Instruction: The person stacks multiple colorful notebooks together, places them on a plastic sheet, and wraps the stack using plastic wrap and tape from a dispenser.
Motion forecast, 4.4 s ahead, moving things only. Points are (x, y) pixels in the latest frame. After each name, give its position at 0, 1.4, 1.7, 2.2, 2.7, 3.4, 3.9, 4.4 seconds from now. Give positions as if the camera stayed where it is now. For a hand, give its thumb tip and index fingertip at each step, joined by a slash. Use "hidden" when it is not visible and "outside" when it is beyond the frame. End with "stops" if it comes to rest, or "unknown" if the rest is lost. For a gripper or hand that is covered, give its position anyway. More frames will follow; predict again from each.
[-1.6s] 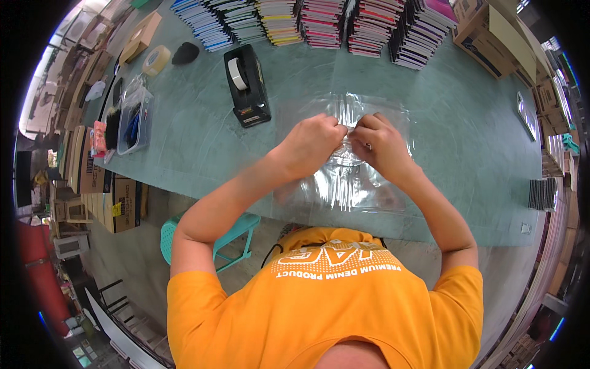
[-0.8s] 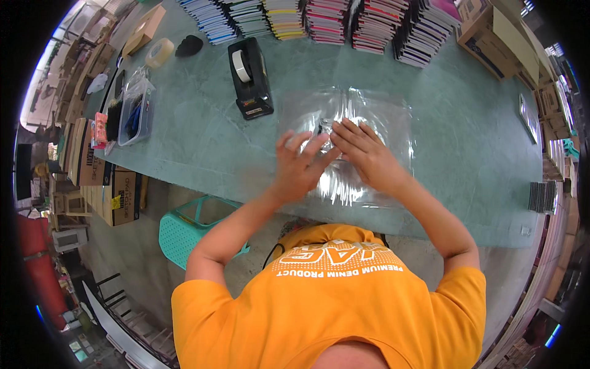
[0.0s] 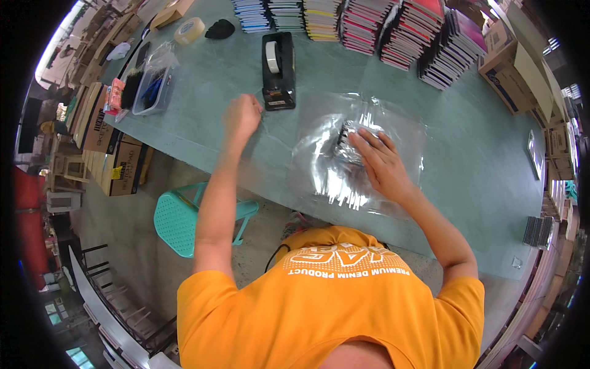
plastic-wrapped notebook bundle with magenta cover: (360, 144) (474, 227) (495, 229) (556, 240) (554, 245) (553, 228) stops
stack of assorted notebooks with blue outer cover: hidden hidden hidden hidden hidden outside outside (316, 32)
left hand: (262, 106)/(260, 110) (419, 261)/(441, 260) (429, 261)/(439, 258) (435, 251)/(439, 247) (443, 253)/(444, 249) outside outside outside
right hand: (366, 161)/(354, 137) (453, 214)/(471, 214) (466, 230)/(491, 220) (545, 242)/(558, 241) (544, 231)/(560, 226) (503, 178)/(516, 158) (404, 80)/(409, 54) (326, 31)/(324, 34)

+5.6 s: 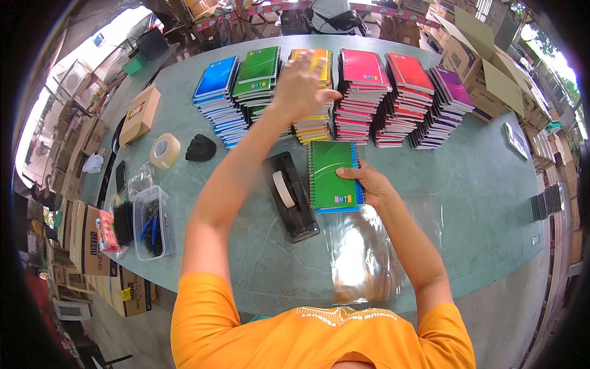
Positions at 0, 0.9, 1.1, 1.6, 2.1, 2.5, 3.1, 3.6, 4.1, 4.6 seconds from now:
stack of assorted notebooks with blue outer cover: (336, 180) (361, 181) (379, 185) (400, 190) (402, 187) (375, 183) (350, 177) (357, 181) (410, 197) (439, 213)
yellow spiral notebook: (309, 66) (367, 184) (384, 212) (400, 219) (397, 220) (369, 216) (351, 212) hidden hidden hidden
green spiral notebook: (258, 65) (329, 52) (380, 175) (396, 184) (383, 177) hidden hidden hidden hidden hidden
pink spiral notebook: (361, 67) (361, 67) (361, 67) (417, 175) (404, 181) hidden hidden hidden hidden hidden
pink spiral notebook: hidden hidden hidden (378, 70) (421, 94) (373, 176) (328, 172) (332, 165) hidden hidden
yellow spiral notebook: hidden (325, 67) (325, 67) (325, 67) (325, 67) (318, 62) (358, 169) (365, 204) (419, 220) (443, 239)
green spiral notebook: hidden hidden (262, 71) (262, 71) (262, 71) (262, 71) (261, 68) (356, 167) (409, 180) (427, 213)
red spiral notebook: (410, 72) (410, 72) (410, 72) (410, 72) (410, 72) (410, 72) (410, 72) (410, 72) (413, 70) (442, 195)
left hand: (331, 84)/(322, 73) (303, 62)/(310, 45) (360, 146)/(382, 145) (396, 142)/(408, 143) (381, 95)/(397, 84) (324, 85)/(319, 72) (259, 81)/(260, 70) (343, 93)/(329, 70) (417, 86)/(410, 75) (469, 138)/(467, 115)
right hand: (338, 172)/(331, 161) (382, 152)/(360, 157) (388, 168)/(374, 169) (422, 167)/(400, 170) (419, 172)/(401, 170) (383, 164)/(368, 168) (366, 168)/(351, 160) (373, 177)/(359, 170) (417, 189)/(404, 184) (445, 204)/(430, 195)

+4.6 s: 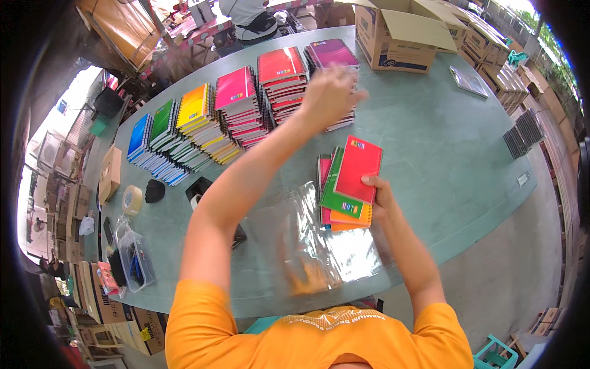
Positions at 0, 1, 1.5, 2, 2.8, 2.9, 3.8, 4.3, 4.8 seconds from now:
stack of assorted notebooks with blue outer cover: (347, 191) (331, 234) (314, 235) (324, 242) (328, 242) (327, 247) (327, 225) (326, 223) (324, 220)
green spiral notebook: (337, 194) (314, 246) hidden hidden hidden hidden hidden (325, 221) (325, 221)
red spiral notebook: (359, 169) (312, 203) hidden hidden hidden hidden (331, 196) (374, 196) (390, 196)
purple spiral notebook: (333, 54) (334, 223) hidden hidden hidden hidden (327, 224) (291, 197) (324, 210)
left hand: (362, 99)/(353, 75) (320, 248)/(313, 229) (328, 254)/(289, 220) (331, 260)/(305, 231) (325, 262)/(310, 235) (323, 261)/(309, 236) (313, 227)/(302, 220) (272, 195)/(272, 192) (312, 208)/(302, 204)
right hand: (362, 178)/(347, 173) (321, 194)/(314, 200) (328, 263)/(323, 201) (330, 270)/(326, 217) (329, 264)/(333, 225) (332, 274)/(333, 220) (351, 228)/(350, 211) (383, 199)/(386, 191) (336, 234)/(345, 214)

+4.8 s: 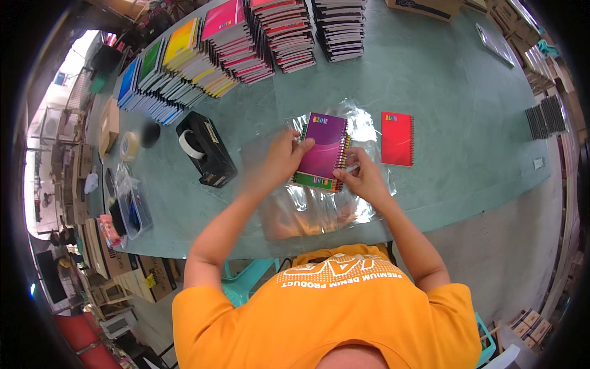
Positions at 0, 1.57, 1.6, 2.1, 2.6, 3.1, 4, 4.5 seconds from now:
stack of assorted notebooks with blue outer cover: (322, 157) (322, 179) (321, 178) (320, 165) (315, 170) stops
left hand: (310, 143)/(300, 138) (326, 196)/(300, 164) (326, 196)/(300, 164) (317, 199)/(306, 168) (320, 200)/(321, 186) (313, 185)/(303, 180) (366, 203)/(361, 203) (362, 216)/(360, 209)
right hand: (335, 174)/(346, 153) (316, 202)/(326, 157) (316, 201)/(326, 157) (322, 196)/(325, 154) (318, 184)/(344, 185) (324, 175)/(347, 177) (392, 176)/(394, 188) (367, 208)/(368, 207)

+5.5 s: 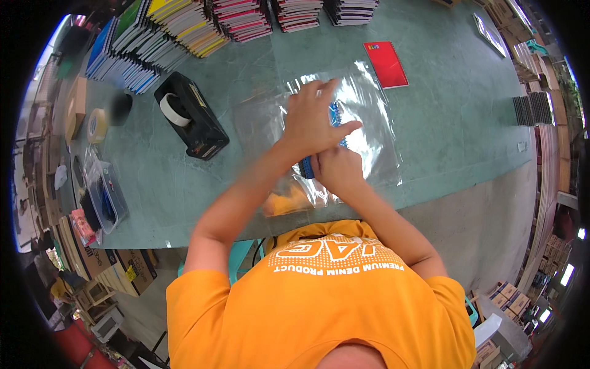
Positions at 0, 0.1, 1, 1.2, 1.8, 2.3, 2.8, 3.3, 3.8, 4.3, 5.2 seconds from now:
left hand: (340, 113)/(333, 92) (335, 108)/(341, 92) (292, 108)/(292, 103) (266, 122)/(266, 112) (308, 155)/(300, 161) (324, 158)/(317, 160) (323, 158)/(314, 155) (245, 134)/(239, 134) (201, 144)/(210, 152) (326, 132)/(316, 127) (332, 167)/(307, 114)
right hand: (313, 157)/(320, 153) (311, 164)/(315, 154) (329, 173)/(318, 146) (333, 166)/(316, 148) (327, 168)/(304, 123) (331, 157)/(293, 102) (328, 108)/(304, 74) (336, 153)/(329, 142) (331, 150)/(318, 122) (326, 156)/(312, 105) (323, 157)/(328, 116)

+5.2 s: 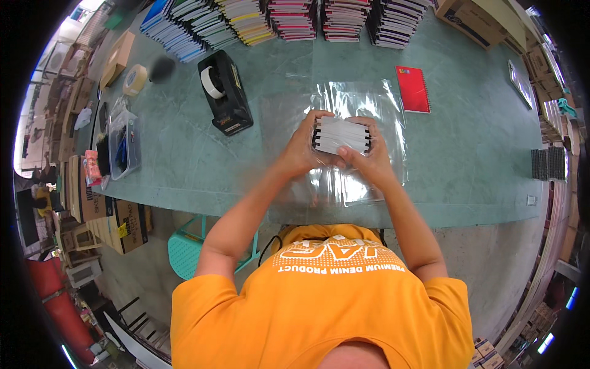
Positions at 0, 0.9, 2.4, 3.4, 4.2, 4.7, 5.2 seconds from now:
left hand: (343, 168)/(332, 115) (328, 144)/(338, 115) (315, 138)/(321, 126) (324, 156)/(329, 139) (215, 99)/(219, 109) (279, 137)/(284, 148) (334, 150)/(322, 160)
right hand: (337, 155)/(350, 122) (361, 154)/(382, 123) (349, 161)/(344, 150) (355, 158)/(344, 139) (362, 159)/(346, 145) (359, 159)/(344, 144) (342, 149)/(341, 120)

